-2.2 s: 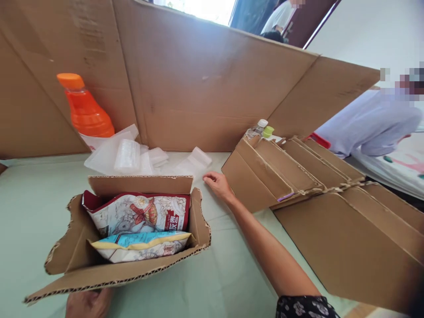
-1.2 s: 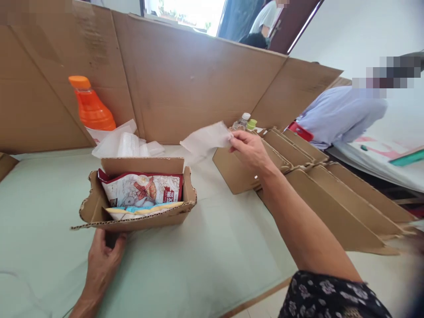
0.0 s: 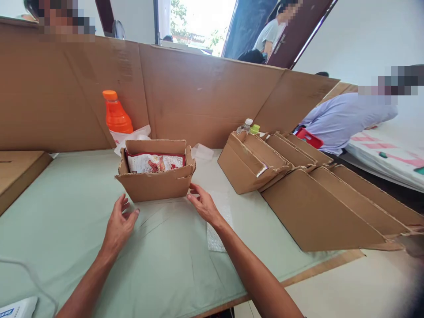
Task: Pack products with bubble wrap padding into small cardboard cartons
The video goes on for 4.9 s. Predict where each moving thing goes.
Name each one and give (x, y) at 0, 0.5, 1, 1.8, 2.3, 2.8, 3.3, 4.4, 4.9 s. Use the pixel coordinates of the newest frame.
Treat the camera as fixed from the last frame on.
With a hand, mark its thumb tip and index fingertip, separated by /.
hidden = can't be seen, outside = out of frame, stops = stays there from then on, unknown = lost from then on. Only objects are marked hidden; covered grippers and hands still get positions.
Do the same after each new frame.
small carton with white and blue snack bags: (156, 173) (156, 173) (156, 173) (156, 173) (156, 173) (156, 173) (156, 173) (156, 173) (191, 170)
short bubble wrap sheet: (219, 225) (216, 213) (213, 225) (201, 247) (195, 258) (190, 258) (189, 254) (159, 169) (188, 172)
left hand: (138, 206)/(127, 193) (180, 257)/(188, 246) (179, 279)/(188, 262) (187, 261)/(191, 240) (184, 260)/(189, 245) (179, 270)/(173, 245) (179, 250)/(180, 228) (127, 189)/(113, 174) (167, 197)/(158, 178)
right hand: (190, 194)/(187, 184) (214, 239)/(208, 235) (221, 255)/(213, 248) (213, 276)/(203, 268) (208, 274)/(202, 262) (201, 266)/(195, 260) (200, 255)/(197, 255) (208, 148)/(207, 148) (206, 187)/(209, 183)

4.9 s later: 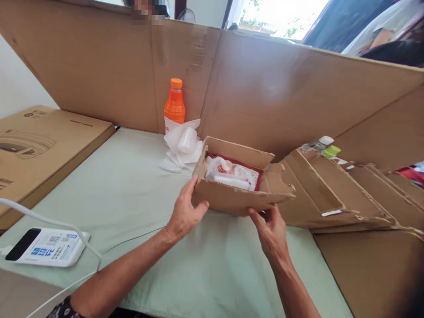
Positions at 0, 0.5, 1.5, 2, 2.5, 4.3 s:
small carton with white and blue snack bags: (237, 181) (169, 179) (75, 153) (72, 131) (69, 112) (90, 118)
short bubble wrap sheet: (231, 181) (169, 179) (77, 150) hidden hidden hidden
small carton with tissue packs: (308, 194) (308, 194) (308, 194) (308, 194) (308, 194) (268, 253)
left hand: (203, 200)/(198, 178) (143, 214)/(115, 181) unknown
right hand: (248, 204)/(251, 201) (190, 191)/(194, 182) (116, 160)/(125, 141) (103, 185)/(97, 171) (113, 182)/(107, 176) unknown

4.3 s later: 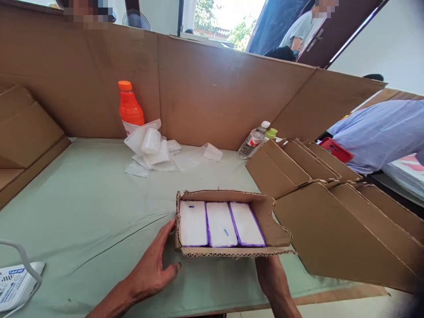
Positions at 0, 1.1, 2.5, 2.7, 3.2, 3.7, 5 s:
small carton with tissue packs: (229, 225) (161, 170) (163, 167) stops
long bubble wrap sheet: (199, 156) (207, 151) (204, 200) (197, 227) (194, 253) (197, 236) (191, 243)
left hand: (177, 256)/(174, 219) (144, 193)/(136, 186) (159, 238)/(172, 216) (164, 267)/(185, 242) (177, 264)/(178, 266) (185, 251)/(192, 236) (172, 241)/(166, 221)

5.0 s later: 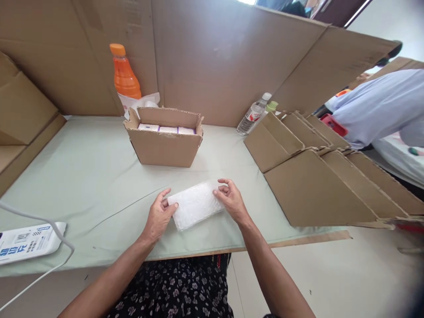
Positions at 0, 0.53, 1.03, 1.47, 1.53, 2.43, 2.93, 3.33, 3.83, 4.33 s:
small carton with tissue packs: (166, 139) (166, 139) (166, 139) (166, 139) (166, 139) (162, 156) (131, 143) outside outside outside
long bubble wrap sheet: (195, 205) (199, 181) (170, 121) (172, 126) (170, 125) (156, 148) (110, 142) outside outside hidden
left hand: (180, 203)/(172, 189) (172, 196)/(178, 189) (151, 121)/(149, 126) (146, 124)/(142, 126) (141, 116)/(141, 120) (130, 178)/(121, 162) (96, 177)/(84, 163) outside outside (87, 195)/(81, 181)
right hand: (214, 190)/(218, 181) (216, 193)/(210, 181) (187, 126)/(199, 132) (200, 125)/(195, 128) (210, 124)/(205, 127) (183, 161)/(186, 158) (135, 145)/(143, 142) outside (2, 162)/outside (121, 180)/(114, 174)

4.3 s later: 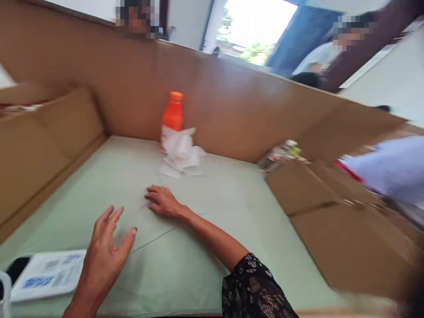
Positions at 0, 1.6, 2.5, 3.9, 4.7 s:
small carton with red snack bags: (301, 187) (217, 213) (188, 203) (204, 169) (203, 172)
curled bubble wrap sheet: (183, 147) (183, 147) (240, 140) (252, 212) (252, 212)
left hand: (132, 226)/(123, 208) (193, 229)/(180, 217) (164, 221)/(154, 216) (181, 187)/(173, 179) (181, 195)/(169, 181)
right hand: (151, 207)/(145, 199) (253, 222)/(242, 212) (230, 149)/(225, 151) (219, 198)/(217, 188) (215, 202)/(214, 191)

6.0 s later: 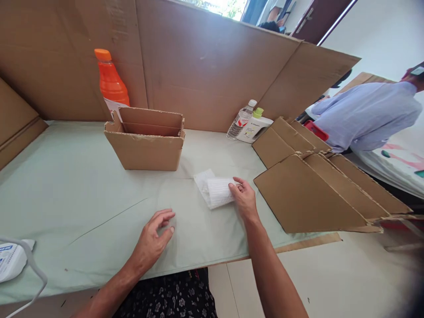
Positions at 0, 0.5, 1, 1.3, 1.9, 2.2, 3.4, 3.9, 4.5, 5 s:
curled bubble wrap sheet: (215, 190) (196, 216) (195, 213) (198, 184) (198, 188) (196, 198) (195, 205) (190, 215) (190, 219) (188, 220)
left hand: (172, 226)/(175, 216) (183, 217)/(186, 211) (182, 234)/(188, 218) (176, 231)/(184, 215) (192, 195)/(192, 181) (180, 201)/(188, 186) (178, 230)/(186, 217) (176, 237)/(185, 222) (174, 230)/(182, 215) (176, 228)/(172, 211)
right hand: (231, 182)/(233, 178) (214, 237)/(209, 236) (213, 186)/(211, 187) (210, 163)/(211, 157) (202, 203)/(200, 197) (206, 228)/(203, 229) (203, 234)/(200, 225) (197, 242)/(193, 233) (198, 239)/(196, 227) (194, 233)/(192, 225)

